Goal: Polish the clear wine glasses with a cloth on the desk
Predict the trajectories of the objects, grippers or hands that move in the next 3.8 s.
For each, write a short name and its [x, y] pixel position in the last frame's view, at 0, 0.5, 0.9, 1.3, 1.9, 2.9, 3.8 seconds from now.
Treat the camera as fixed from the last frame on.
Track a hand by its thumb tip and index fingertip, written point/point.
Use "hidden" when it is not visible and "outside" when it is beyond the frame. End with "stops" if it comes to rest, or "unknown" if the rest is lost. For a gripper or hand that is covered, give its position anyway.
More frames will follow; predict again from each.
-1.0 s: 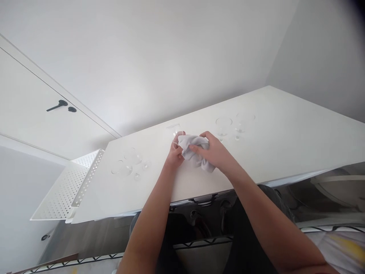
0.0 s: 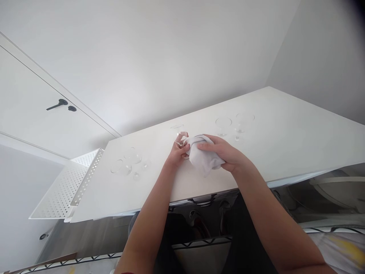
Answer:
white polishing cloth: [204, 155] [210, 151] [198, 146] [194, 144] [203, 144] [189, 147] [187, 156]
clear wine glass: [180, 137] [179, 136] [191, 136] [191, 139] [200, 145] [195, 142] [185, 143]
left hand: [190, 144]/[187, 138] [180, 133]/[184, 134] [183, 139]/[198, 142] [192, 151]/[194, 152] [199, 155]/[195, 160] unknown
right hand: [197, 146]/[194, 143] [212, 135]/[220, 145] [211, 129]/[208, 144] [192, 139]/[196, 134] [195, 144]/[200, 137] [181, 151]/[189, 138] [185, 155]/[184, 149]

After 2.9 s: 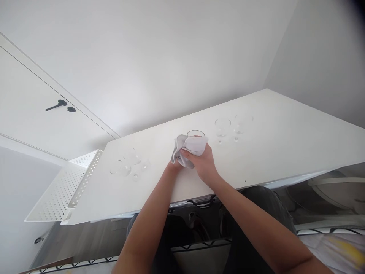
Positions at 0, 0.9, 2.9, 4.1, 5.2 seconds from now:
white polishing cloth: [189, 148] [186, 157] [180, 163] [190, 150] [192, 149]
clear wine glass: [194, 142] [184, 143] [183, 142] [165, 139] [170, 137]
right hand: [181, 151]/[189, 138] [185, 156]/[184, 149] [181, 154]/[181, 157] [188, 147]/[190, 148] [192, 147]/[194, 143]

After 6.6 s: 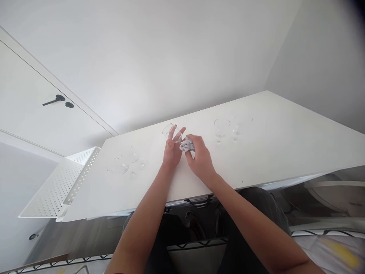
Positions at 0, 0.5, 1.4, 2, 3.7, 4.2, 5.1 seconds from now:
white polishing cloth: [188, 145] [190, 154] [199, 156] [228, 160] [245, 176] [168, 185] [152, 150]
clear wine glass: [174, 135] [180, 137] [196, 145] [229, 147] [251, 138] stops
clear wine glass: [134, 156] [134, 156] [134, 156] [134, 156] [134, 156] [134, 156] [149, 143]
left hand: [170, 137]/[176, 126] [175, 137]/[184, 129] [198, 151]/[202, 137] [197, 152]/[204, 137] [184, 136]/[190, 147] [164, 137]/[167, 144] [169, 136]/[174, 142]
right hand: [190, 149]/[185, 138] [190, 157]/[186, 155] [201, 169]/[196, 166] [236, 168]/[226, 169] [239, 176]/[242, 181] [170, 186]/[162, 179] [150, 150]/[150, 149]

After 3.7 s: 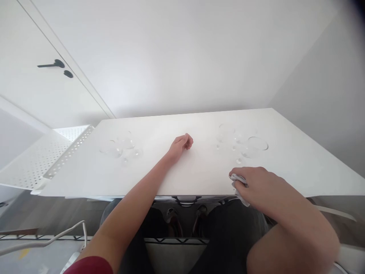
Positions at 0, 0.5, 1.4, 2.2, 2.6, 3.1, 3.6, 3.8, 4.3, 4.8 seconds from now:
white polishing cloth: [240, 184] [162, 179] [152, 140] [196, 146] [187, 148] [183, 150] [192, 152] [190, 156] [186, 147] [191, 147]
clear wine glass: [129, 143] [129, 143] [148, 132] [173, 137] [167, 134] [174, 132] [169, 131] [168, 131] [179, 131] [181, 133]
left hand: [187, 133]/[190, 145] [166, 129]/[167, 138] [171, 129]/[175, 137] [169, 125]/[178, 133] [162, 124]/[171, 130] [166, 123]/[176, 129] [161, 123]/[169, 129] [162, 123]/[169, 128] [175, 126]/[186, 132] [178, 127]/[186, 126]
right hand: [234, 182]/[235, 188] [164, 180]/[157, 171] [150, 139]/[149, 138] [210, 135]/[208, 144] [199, 147]/[201, 154] [176, 159]/[186, 155] [195, 144]/[194, 147] [202, 143]/[198, 143] [175, 155]/[186, 134] [199, 143]/[202, 130]

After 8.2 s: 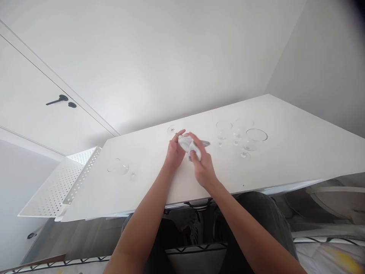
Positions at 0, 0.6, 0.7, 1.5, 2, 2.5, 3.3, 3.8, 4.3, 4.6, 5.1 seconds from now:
white polishing cloth: [192, 146] [191, 148] [190, 149] [215, 144] [210, 147] [220, 145] [198, 149] [201, 153] [195, 151] [194, 151] [210, 143]
clear wine glass: [182, 139] [180, 140] [178, 141] [193, 159] [187, 142] [188, 140] [197, 140] [197, 147] [194, 137] stops
left hand: [171, 136]/[183, 131] [175, 137]/[180, 133] [176, 139]/[180, 136] [186, 164]/[192, 165] [183, 152]/[194, 144] [187, 149]/[189, 147] [193, 155]/[196, 156] [192, 159]/[194, 163] [195, 154]/[199, 152] [191, 149]/[192, 155] [186, 145]/[188, 154]
right hand: [191, 151]/[188, 135] [189, 153]/[185, 139] [186, 155]/[184, 141] [206, 148]/[221, 124] [214, 144]/[211, 144] [219, 138]/[217, 135] [197, 144]/[195, 142] [195, 162]/[194, 136] [191, 154]/[194, 137] [197, 145]/[195, 139] [216, 140]/[209, 134]

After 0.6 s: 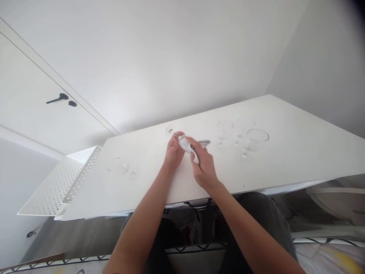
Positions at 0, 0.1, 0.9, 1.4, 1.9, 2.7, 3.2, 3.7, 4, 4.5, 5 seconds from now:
white polishing cloth: [192, 148] [190, 149] [216, 144] [211, 146] [220, 145] [199, 149] [201, 153] [196, 151] [194, 151] [211, 143] [198, 149]
clear wine glass: [180, 139] [179, 140] [193, 159] [188, 142] [189, 140] [197, 140] [198, 147] [195, 137] [191, 135] [193, 136] [202, 146]
left hand: [175, 137]/[181, 132] [176, 138]/[180, 136] [186, 164]/[193, 165] [183, 152]/[194, 143] [188, 149]/[189, 147] [193, 155]/[196, 156] [192, 159]/[194, 163] [195, 153]/[199, 152] [191, 149]/[192, 155] [186, 145]/[189, 153] [193, 164]/[191, 167]
right hand: [189, 152]/[185, 138] [186, 155]/[184, 140] [207, 148]/[222, 124] [215, 143]/[212, 144] [220, 138]/[218, 135] [197, 143]/[195, 142] [196, 162]/[195, 136] [192, 154]/[194, 137] [198, 145]/[196, 139] [216, 139]/[210, 133] [193, 156]/[195, 134]

